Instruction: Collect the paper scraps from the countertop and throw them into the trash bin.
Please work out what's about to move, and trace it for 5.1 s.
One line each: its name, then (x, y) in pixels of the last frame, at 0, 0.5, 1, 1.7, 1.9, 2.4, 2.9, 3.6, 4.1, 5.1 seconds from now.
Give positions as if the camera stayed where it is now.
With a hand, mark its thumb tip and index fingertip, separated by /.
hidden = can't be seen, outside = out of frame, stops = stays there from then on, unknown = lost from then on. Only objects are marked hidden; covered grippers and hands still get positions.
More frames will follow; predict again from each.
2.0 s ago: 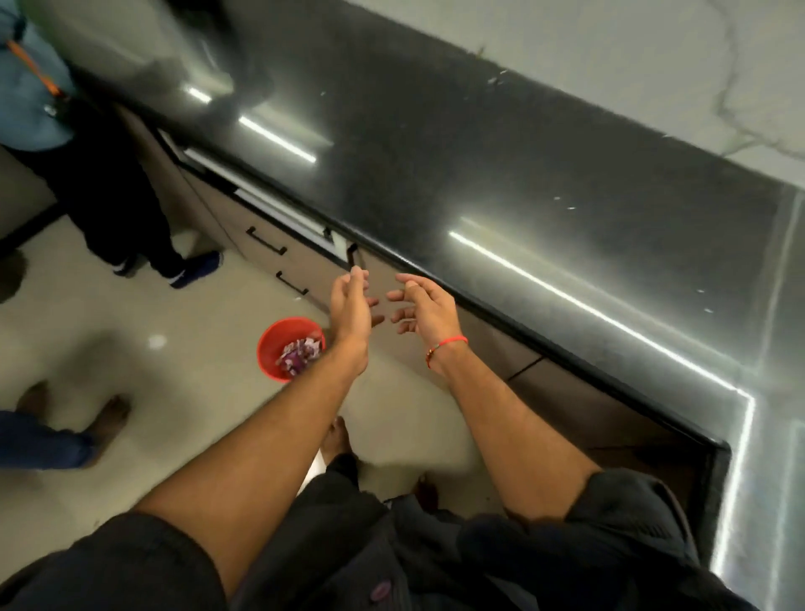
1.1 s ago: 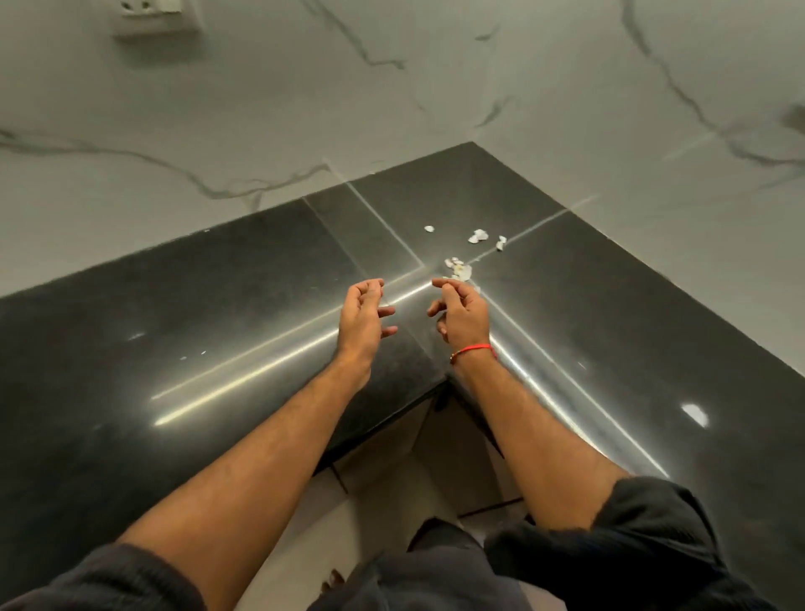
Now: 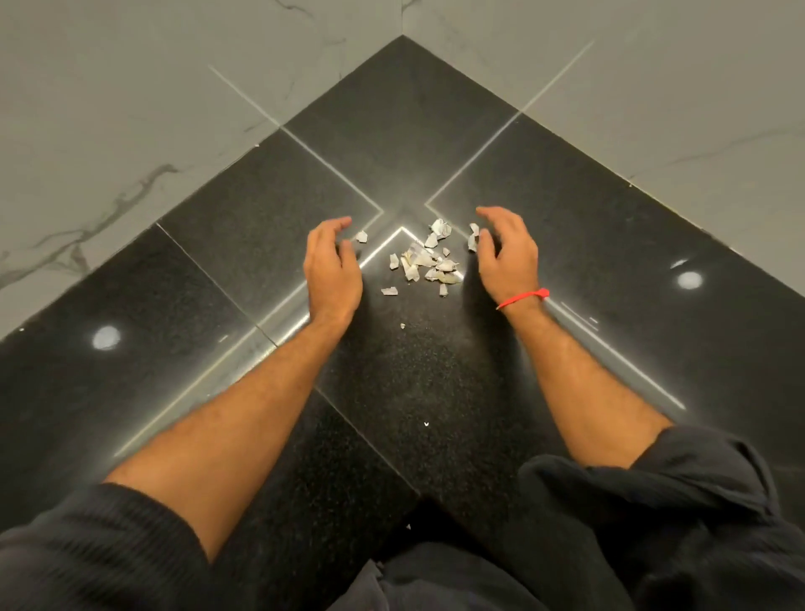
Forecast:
pile of white paper scraps: (426, 261) (423, 280) (401, 286) (409, 298) (417, 289) (411, 290) (327, 335) outside outside outside
left hand: (346, 245)/(350, 223) (396, 268)/(388, 237) (368, 274)/(361, 256) (405, 339)/(377, 269) (414, 319)/(403, 266) (402, 297)/(408, 290) (304, 358)/(320, 348) outside outside outside
right hand: (483, 233)/(480, 214) (451, 245)/(448, 223) (383, 279)/(402, 240) (431, 312)/(444, 264) (423, 320)/(425, 272) (411, 296)/(403, 284) (328, 351)/(314, 345) outside outside outside

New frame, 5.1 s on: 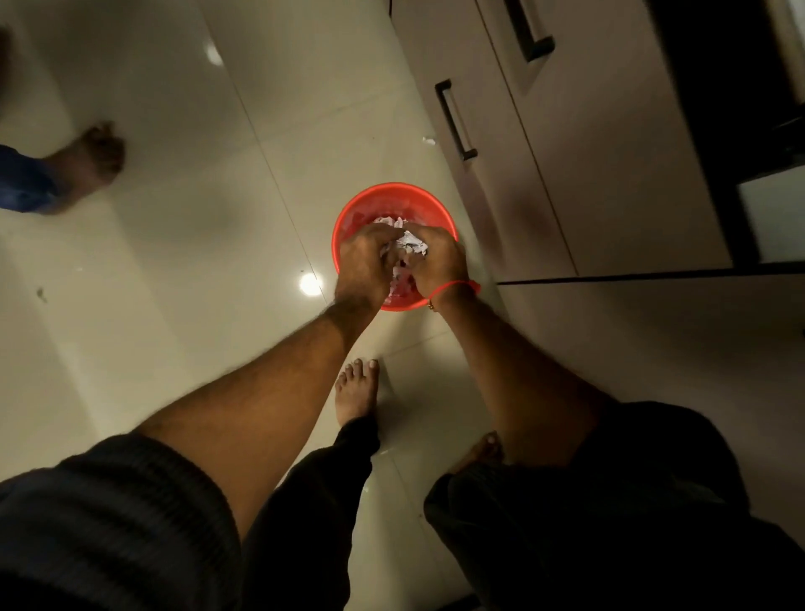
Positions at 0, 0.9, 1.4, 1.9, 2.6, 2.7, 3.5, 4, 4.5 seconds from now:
pile of white paper scraps: (409, 243) (436, 288) hidden hidden hidden hidden hidden hidden hidden
left hand: (389, 251)/(400, 234) (423, 258)/(423, 216) unknown
right hand: (414, 258)/(407, 233) (489, 255)/(468, 230) unknown

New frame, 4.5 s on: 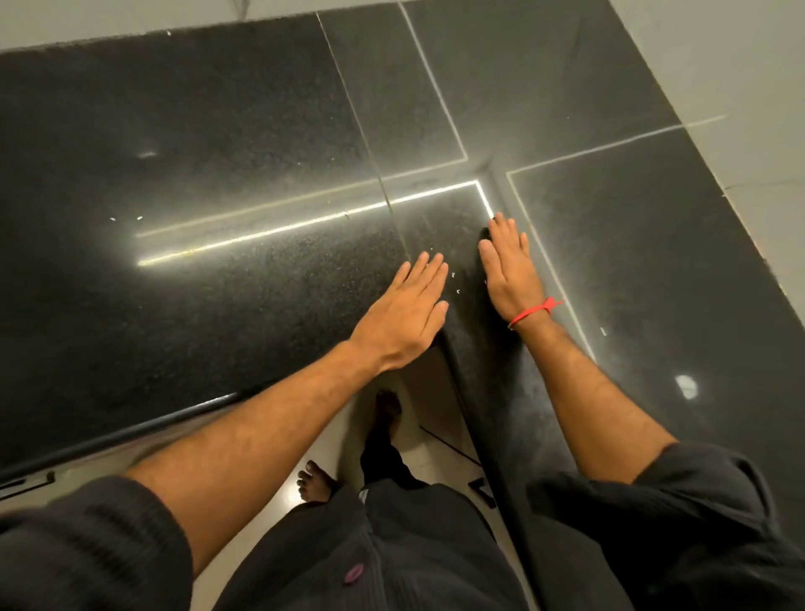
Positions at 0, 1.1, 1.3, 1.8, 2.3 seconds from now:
tiny white paper bits: (455, 280) hidden hidden (391, 384) (183, 512)
left hand: (440, 305)/(441, 265) (404, 345)/(427, 339) (398, 357)/(418, 347) (384, 373)/(417, 368) (173, 492)/(199, 459)
right hand: (479, 250)/(485, 227) (423, 338)/(407, 307) (419, 371)/(401, 341) (472, 342)/(439, 324) (231, 451)/(199, 434)

